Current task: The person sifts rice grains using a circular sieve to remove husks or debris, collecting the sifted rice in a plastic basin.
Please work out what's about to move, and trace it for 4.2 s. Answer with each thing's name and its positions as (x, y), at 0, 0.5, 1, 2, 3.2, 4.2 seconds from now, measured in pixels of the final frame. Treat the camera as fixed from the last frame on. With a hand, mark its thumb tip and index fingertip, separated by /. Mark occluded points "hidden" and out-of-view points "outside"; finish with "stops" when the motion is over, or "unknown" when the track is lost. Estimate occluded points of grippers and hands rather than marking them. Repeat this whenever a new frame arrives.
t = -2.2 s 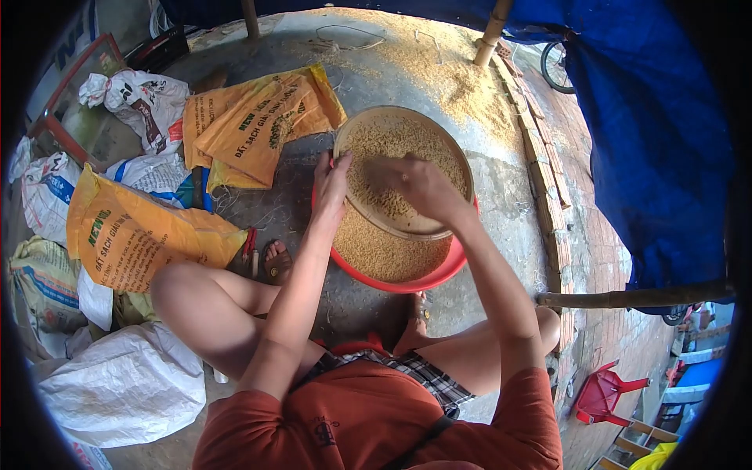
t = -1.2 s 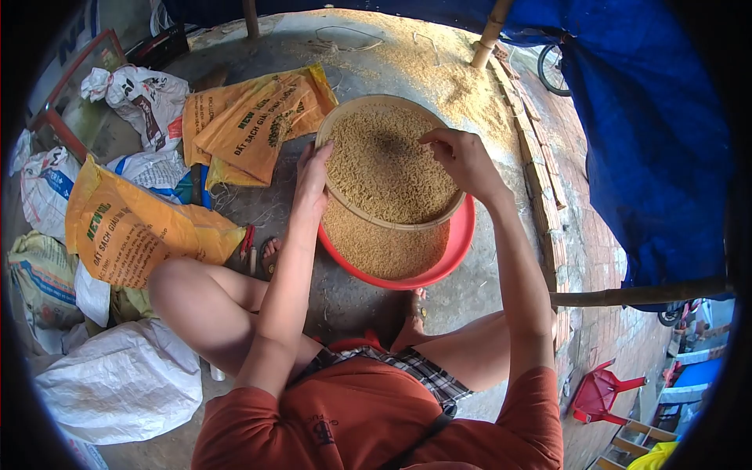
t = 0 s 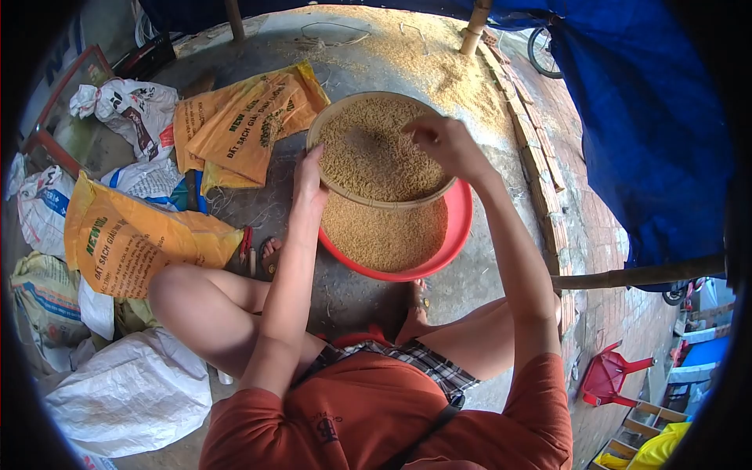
round woven bamboo sieve: (383, 149) (367, 150) (368, 166) (385, 187) (384, 195) (395, 142)
left hand: (320, 145)/(325, 139) (310, 147)/(308, 139) (311, 152)/(312, 150) (323, 175)/(325, 179) (330, 180)/(331, 192) (313, 141)/(322, 140)
right hand: (417, 144)/(405, 136) (450, 144)/(449, 140) (421, 197)/(423, 185) (432, 214)/(444, 202) (427, 221)/(438, 213) (450, 190)/(469, 175)

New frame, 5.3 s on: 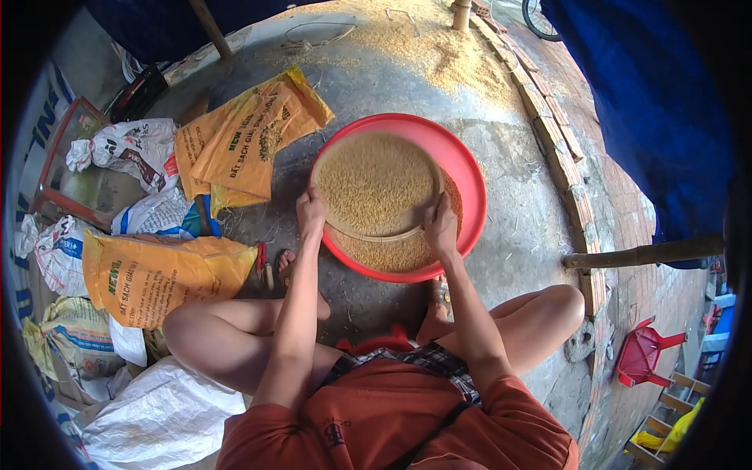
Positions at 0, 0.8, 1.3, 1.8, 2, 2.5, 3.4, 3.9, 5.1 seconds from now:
round woven bamboo sieve: (377, 186) (381, 142) (376, 179) (383, 196) (383, 191) (380, 200) (379, 183) (367, 179) (385, 169)
left hand: (310, 183)/(316, 194) (298, 158)/(308, 157) (310, 178)/(314, 186) (322, 190)/(326, 202) (321, 184)/(326, 197) (321, 192)/(322, 201) (315, 185)/(321, 194) (293, 168)/(307, 173) (274, 191)/(272, 190)
right hand: (432, 207)/(445, 190) (444, 186)/(462, 166) (432, 205)/(443, 190) (436, 212)/(446, 200) (436, 216)/(445, 207) (427, 229)/(438, 223) (435, 210)/(444, 200) (413, 217)/(406, 215) (407, 218)/(404, 214)

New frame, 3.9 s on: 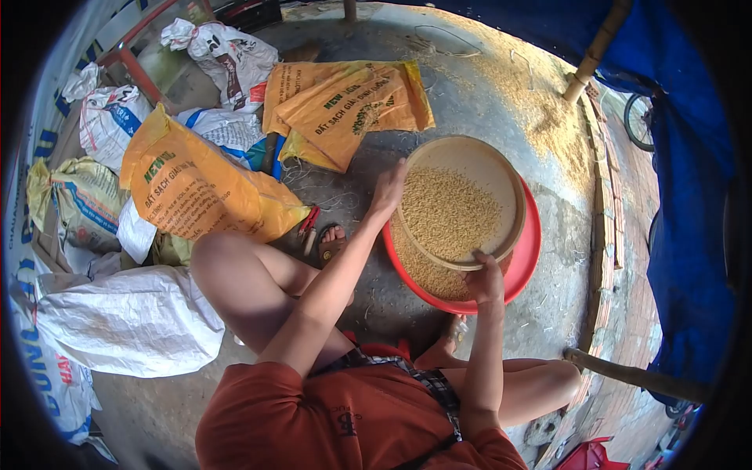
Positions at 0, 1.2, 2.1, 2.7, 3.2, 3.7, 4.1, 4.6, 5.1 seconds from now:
round woven bamboo sieve: (459, 202) (472, 202) (477, 224) (464, 244) stops
orange printed woven sack: (337, 113) (345, 111) (346, 109) (335, 108) (362, 126) (399, 156) (413, 164) (414, 158) (395, 111)
left hand: (402, 158)/(407, 168) (353, 166)/(351, 164) (324, 134)/(332, 135) (326, 146)/(323, 151) (401, 178)/(416, 175) (422, 208)/(418, 189) (390, 211)/(382, 187) (352, 221)/(342, 201) (311, 125)/(309, 121)
right hand: (481, 255)/(474, 249) (472, 253)/(471, 248) (472, 266)/(474, 266) (462, 274)/(454, 269) (468, 239)/(489, 228) (445, 168)/(474, 139) (472, 183)/(480, 173) (488, 190)/(487, 188) (491, 118)/(488, 104)

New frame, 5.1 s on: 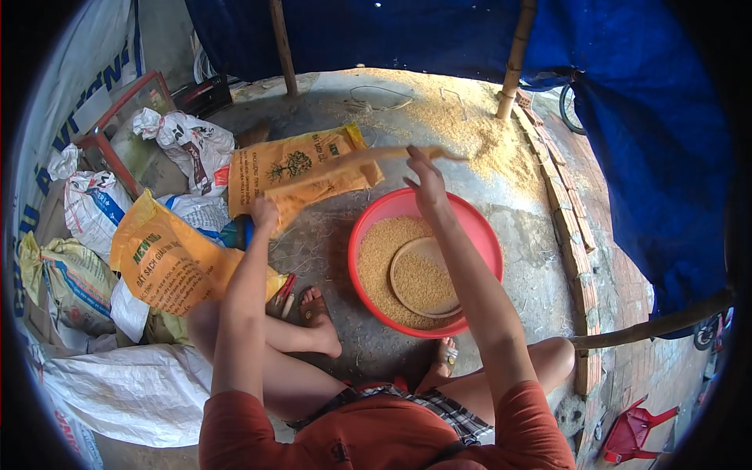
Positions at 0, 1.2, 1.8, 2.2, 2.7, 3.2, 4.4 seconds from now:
orange printed woven sack: (341, 174) (353, 212) (369, 215) (368, 208) (362, 213) (364, 206) (373, 203)
left hand: (272, 200)/(270, 197) (394, 222)/(382, 217) (396, 271)/(397, 246) (388, 249)/(393, 231) (399, 266)/(398, 238) (381, 214)/(383, 202) (380, 203)/(383, 179)
right hand: (413, 159)/(410, 148) (362, 279)/(358, 252) (414, 270)/(406, 263) (437, 236)/(423, 238) (411, 238)/(408, 242) (420, 236)/(418, 242) (462, 292)/(466, 297)

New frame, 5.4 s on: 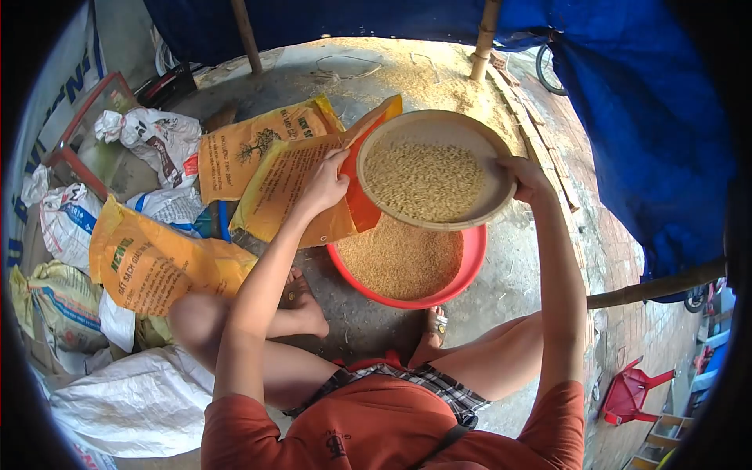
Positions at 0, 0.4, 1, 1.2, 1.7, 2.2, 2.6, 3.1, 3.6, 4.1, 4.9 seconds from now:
round woven bamboo sieve: (436, 168) (369, 142) (296, 113) (364, 105) (424, 232) (417, 246) (414, 247) (415, 244) (455, 221) (451, 227) (417, 251)
orange printed woven sack: (311, 186) (297, 182) (286, 182) (284, 180) (301, 174) (324, 194) (313, 174) (211, 133) (195, 163) stops
left hand: (341, 175)/(345, 150) (330, 163)/(330, 139) (273, 150)/(265, 139) (268, 147)/(260, 138) (339, 175)/(298, 134) (390, 259)/(389, 220) (311, 161)/(312, 160) (129, 113)/(127, 116) (125, 151)/(111, 152) (374, 258)/(366, 231) (376, 281)/(369, 270)
right hand: (498, 157)/(489, 163) (394, 122)/(398, 125) (333, 122)/(333, 95) (411, 126)/(420, 110) (445, 258)/(446, 254) (434, 270)/(435, 266) (433, 271)/(435, 264) (434, 267)/(436, 258) (467, 247)/(472, 240) (481, 239)/(480, 235) (454, 250)/(453, 255)

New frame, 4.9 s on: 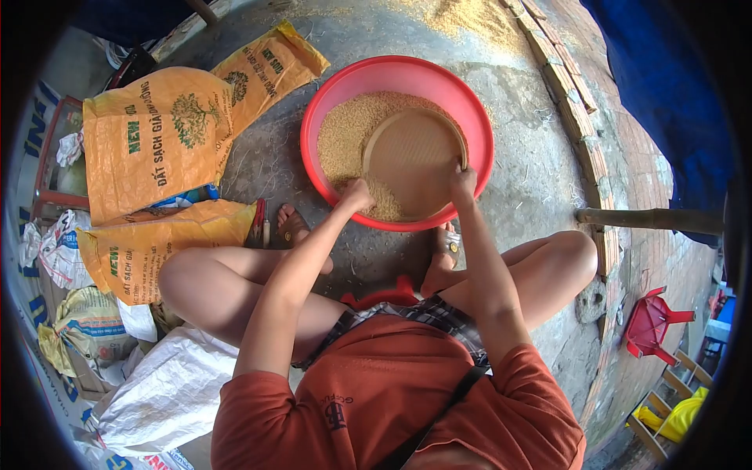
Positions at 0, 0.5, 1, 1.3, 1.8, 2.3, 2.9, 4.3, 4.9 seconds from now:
round woven bamboo sieve: (414, 163) (404, 148) (384, 142) (394, 145) (392, 100) (384, 126) (382, 125) (386, 75) (392, 101)
left hand: (372, 204)/(363, 192) (331, 121)/(330, 117) (329, 143)/(331, 143) (334, 132)/(330, 132) (307, 102)/(315, 100) (311, 123)/(318, 126) (308, 123)/(315, 129) (299, 94)/(308, 92) (314, 103)/(320, 103)
right hand: (456, 158)/(456, 163) (447, 166)/(439, 165) (435, 148)/(428, 148) (441, 163)/(445, 166) (457, 143)/(460, 145) (448, 151)/(455, 151) (448, 146)/(452, 148) (469, 113)/(467, 106) (463, 131)/(465, 128)

